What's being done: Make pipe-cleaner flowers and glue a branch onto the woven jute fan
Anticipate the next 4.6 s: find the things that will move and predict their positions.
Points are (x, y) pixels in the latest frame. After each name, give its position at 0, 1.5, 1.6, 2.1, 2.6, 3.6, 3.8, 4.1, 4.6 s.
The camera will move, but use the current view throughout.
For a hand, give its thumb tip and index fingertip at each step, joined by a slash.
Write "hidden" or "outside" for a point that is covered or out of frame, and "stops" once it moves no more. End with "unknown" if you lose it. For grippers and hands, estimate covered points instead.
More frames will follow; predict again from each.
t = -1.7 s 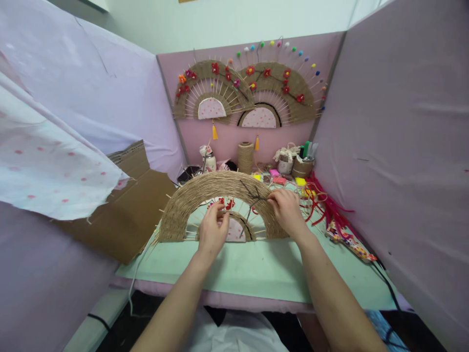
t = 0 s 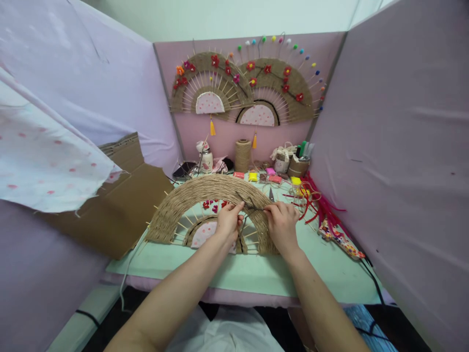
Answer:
woven jute fan with polka-dot centre: (218, 191) (218, 209) (218, 209) (218, 209) (221, 210) (224, 231) (221, 225) (222, 218) (225, 214)
dark forked twig: (253, 207) (250, 220) (251, 221) (254, 219) (256, 213) (207, 195) (206, 192) (223, 176) (241, 177)
left hand: (246, 200)/(238, 207) (242, 218)/(241, 218) (242, 218)/(241, 218) (223, 218)/(225, 216) (207, 202)/(203, 199) (166, 237)/(159, 242) (177, 223)/(170, 229) (196, 205)/(193, 210) (206, 203)/(202, 206)
right hand: (267, 210)/(265, 210) (263, 222)/(262, 223) (263, 222)/(262, 224) (266, 220)/(264, 222) (268, 218)/(267, 220) (213, 201)/(211, 205) (211, 198)/(207, 199) (226, 181)/(224, 181) (245, 180)/(246, 183)

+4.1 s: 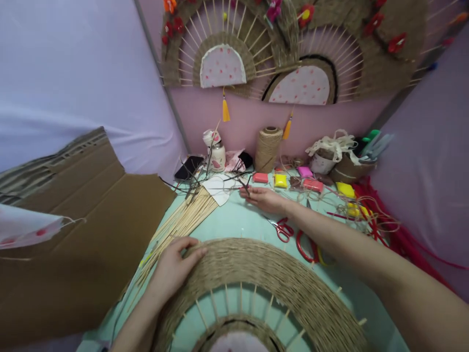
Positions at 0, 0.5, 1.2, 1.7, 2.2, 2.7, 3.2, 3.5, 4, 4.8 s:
woven jute fan with polka-dot centre: (245, 269) (245, 252) stops
dark forked twig: (243, 187) (278, 202) (345, 263) (302, 263) (296, 262) (301, 265) (293, 273) (292, 274) (295, 272) (296, 268)
left hand: (205, 247)/(200, 250) (219, 231)/(213, 231) (264, 302)/(261, 265) (294, 323)/(291, 285) (279, 274)/(284, 254) (281, 279)/(283, 246) (279, 284)/(283, 250) (277, 282)/(283, 250) (277, 284)/(287, 266) (277, 279)/(282, 256)
right hand: (247, 196)/(243, 193) (286, 212)/(285, 212) (354, 281)/(348, 276) (323, 277)/(319, 279) (313, 272)/(307, 274) (328, 277)/(319, 273) (311, 276)/(307, 278) (309, 276)/(305, 278) (314, 276)/(307, 273) (316, 273)/(311, 273)

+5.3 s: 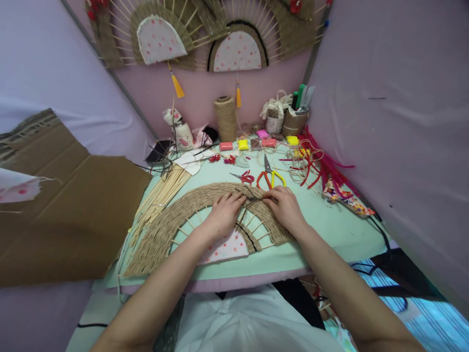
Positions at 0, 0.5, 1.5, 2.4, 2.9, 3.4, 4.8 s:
green-handled pruning shears: (298, 98) (298, 98) (298, 98) (298, 98) (293, 95) hidden (260, 199)
left hand: (238, 209)/(247, 197) (240, 205)/(241, 209) (252, 209)/(247, 215) (253, 206)/(242, 216) (251, 205)/(241, 217) (244, 207)/(241, 215) (251, 214)/(240, 191)
right hand: (265, 198)/(262, 199) (265, 198)/(263, 200) (276, 169)/(275, 170) (280, 138)/(284, 137) (290, 98)/(291, 96) unknown

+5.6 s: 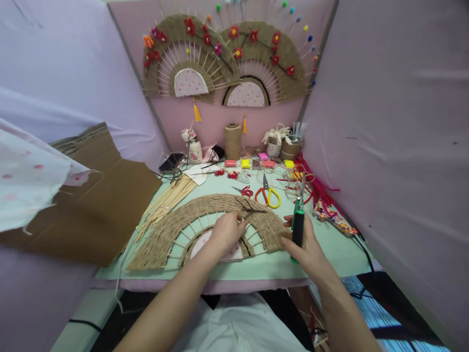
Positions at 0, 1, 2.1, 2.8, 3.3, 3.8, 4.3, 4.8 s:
green-handled pruning shears: (299, 215) (281, 249) (259, 229) (257, 224) (257, 225) (259, 220) (284, 236) (296, 237)
left hand: (246, 221)/(242, 223) (244, 214)/(242, 223) (241, 210)/(240, 218) (240, 216)/(241, 222) (240, 216)/(239, 223) (240, 218)/(238, 225) (237, 203)/(242, 202) (248, 207)/(252, 207)
right hand: (282, 234)/(291, 209) (289, 276)/(279, 271) (269, 242)/(270, 254) (263, 236)/(267, 246) (262, 236)/(264, 242) (265, 238)/(272, 240) (299, 262)/(284, 253) (308, 261)/(302, 261)

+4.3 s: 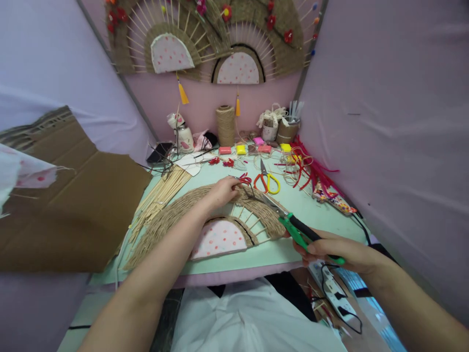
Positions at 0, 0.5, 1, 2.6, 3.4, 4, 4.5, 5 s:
green-handled pruning shears: (292, 224) (303, 224) (298, 223) hidden (273, 201) (271, 204) (271, 204) (285, 197)
left hand: (236, 192)/(241, 191) (248, 195)/(252, 195) (247, 195)/(250, 195) (233, 199)/(245, 198) (238, 201)/(249, 197) (238, 202)/(246, 199) (238, 202)/(247, 198) (234, 186)/(239, 185)
right hand: (308, 248)/(290, 240) (316, 246)/(308, 245) (308, 244)/(305, 246) unknown

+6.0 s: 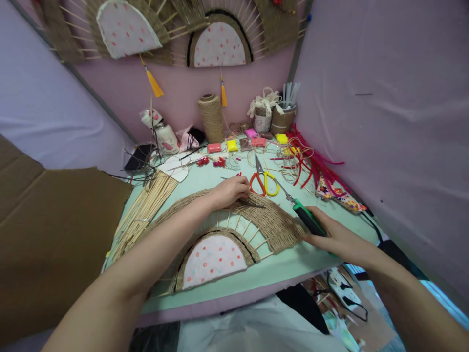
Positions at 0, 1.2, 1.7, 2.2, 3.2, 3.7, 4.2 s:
green-handled pruning shears: (304, 214) (302, 215) (301, 216) (300, 230) (274, 220) (270, 216) (272, 214)
left hand: (248, 194)/(248, 199) (232, 193)/(236, 192) (233, 193)/(236, 194) (234, 211)/(232, 214) (235, 210)/(237, 213) stops
right hand: (303, 233)/(297, 212) (300, 235)/(295, 211) (298, 235)/(294, 212) (320, 253)/(304, 252) (289, 229)/(279, 241) (287, 223)/(281, 234) (285, 222)/(282, 229)

